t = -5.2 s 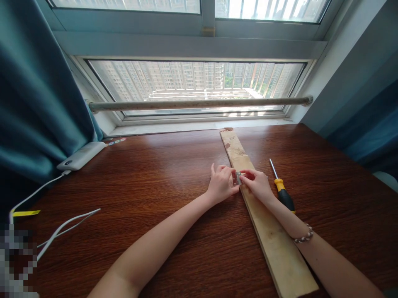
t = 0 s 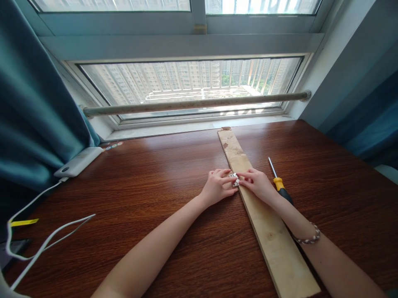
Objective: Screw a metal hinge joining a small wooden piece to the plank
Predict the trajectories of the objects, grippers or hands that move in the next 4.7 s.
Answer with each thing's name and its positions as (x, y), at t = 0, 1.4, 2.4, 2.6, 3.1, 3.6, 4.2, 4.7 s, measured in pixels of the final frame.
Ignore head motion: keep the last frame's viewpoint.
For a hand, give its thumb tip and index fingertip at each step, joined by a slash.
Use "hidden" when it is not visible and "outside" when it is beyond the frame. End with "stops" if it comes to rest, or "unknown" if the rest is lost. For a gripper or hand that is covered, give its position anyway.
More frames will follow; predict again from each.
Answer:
metal screw: hidden (261, 176) (236, 174) stops
right hand: (240, 180)/(236, 175) (266, 176)/(265, 177) (241, 169)/(238, 169) (241, 170)/(237, 171) (240, 171)/(238, 175) (237, 172)/(238, 178) (278, 182)/(269, 179) (301, 202)/(277, 195)

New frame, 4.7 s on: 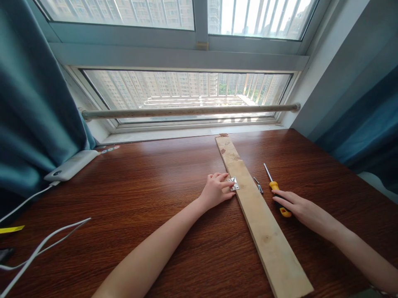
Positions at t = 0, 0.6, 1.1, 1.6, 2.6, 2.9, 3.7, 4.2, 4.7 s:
yellow and black screwdriver: (275, 188) (279, 169) (243, 148) (242, 149) (236, 153) (235, 153) (280, 168) (273, 182) (256, 180)
right hand: (294, 206)/(272, 198) (294, 157)/(294, 147) (271, 131)/(260, 127) (267, 133)/(258, 130) (247, 147)/(246, 130) (241, 151)/(249, 136) (263, 165)/(266, 164) (258, 181)/(261, 180) (247, 178)/(246, 180)

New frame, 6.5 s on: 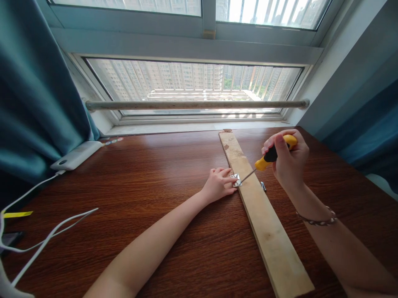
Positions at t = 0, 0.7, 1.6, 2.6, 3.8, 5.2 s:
yellow and black screwdriver: (266, 161) (255, 161) (250, 159) stops
right hand: (278, 135)/(279, 140) (259, 142)/(262, 141) (243, 140)/(250, 135) (249, 152)/(249, 142) (262, 158)/(247, 141) (249, 145)/(251, 139)

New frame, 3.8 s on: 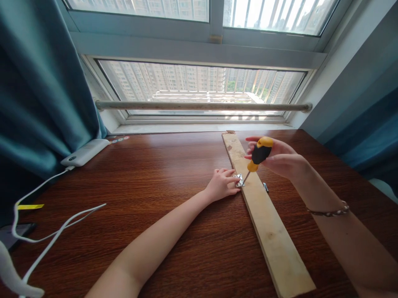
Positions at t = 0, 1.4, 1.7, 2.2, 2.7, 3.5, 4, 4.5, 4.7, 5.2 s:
yellow and black screwdriver: (255, 162) (254, 160) (254, 159) (253, 159) (258, 156) (305, 184) (287, 184) (278, 188) (278, 187) (263, 178)
metal screw: hidden hidden hidden hidden hidden hidden hidden hidden (265, 187) (242, 172)
left hand: (240, 191)/(241, 182) (240, 190)/(243, 183) (239, 189)/(243, 183) (239, 189)/(243, 182) (239, 189)/(244, 183) (239, 192)/(238, 171) stops
right hand: (267, 157)/(252, 141) (254, 145)/(256, 140) (255, 144)/(258, 140) (253, 151)/(258, 136) (269, 146)/(269, 125) (289, 165)/(290, 159) (274, 182)/(277, 181) (269, 190)/(269, 188) (270, 188)/(269, 187) (245, 171)/(246, 172)

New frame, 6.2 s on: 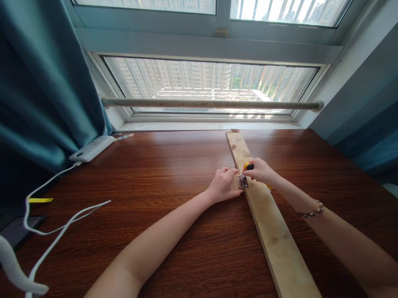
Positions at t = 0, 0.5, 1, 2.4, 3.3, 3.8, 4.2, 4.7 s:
yellow and black screwdriver: (261, 179) (258, 178) (264, 179) (263, 154) (267, 152) (291, 175) (281, 188) (292, 188)
metal screw: hidden hidden hidden hidden hidden (270, 191) (270, 191) (265, 176)
right hand: (244, 172)/(244, 174) (241, 173)/(243, 176) (240, 170)/(247, 170) (278, 139)/(276, 133) (275, 130)/(281, 133) (279, 177)/(281, 176) (272, 189)/(272, 189) (268, 176)/(267, 176)

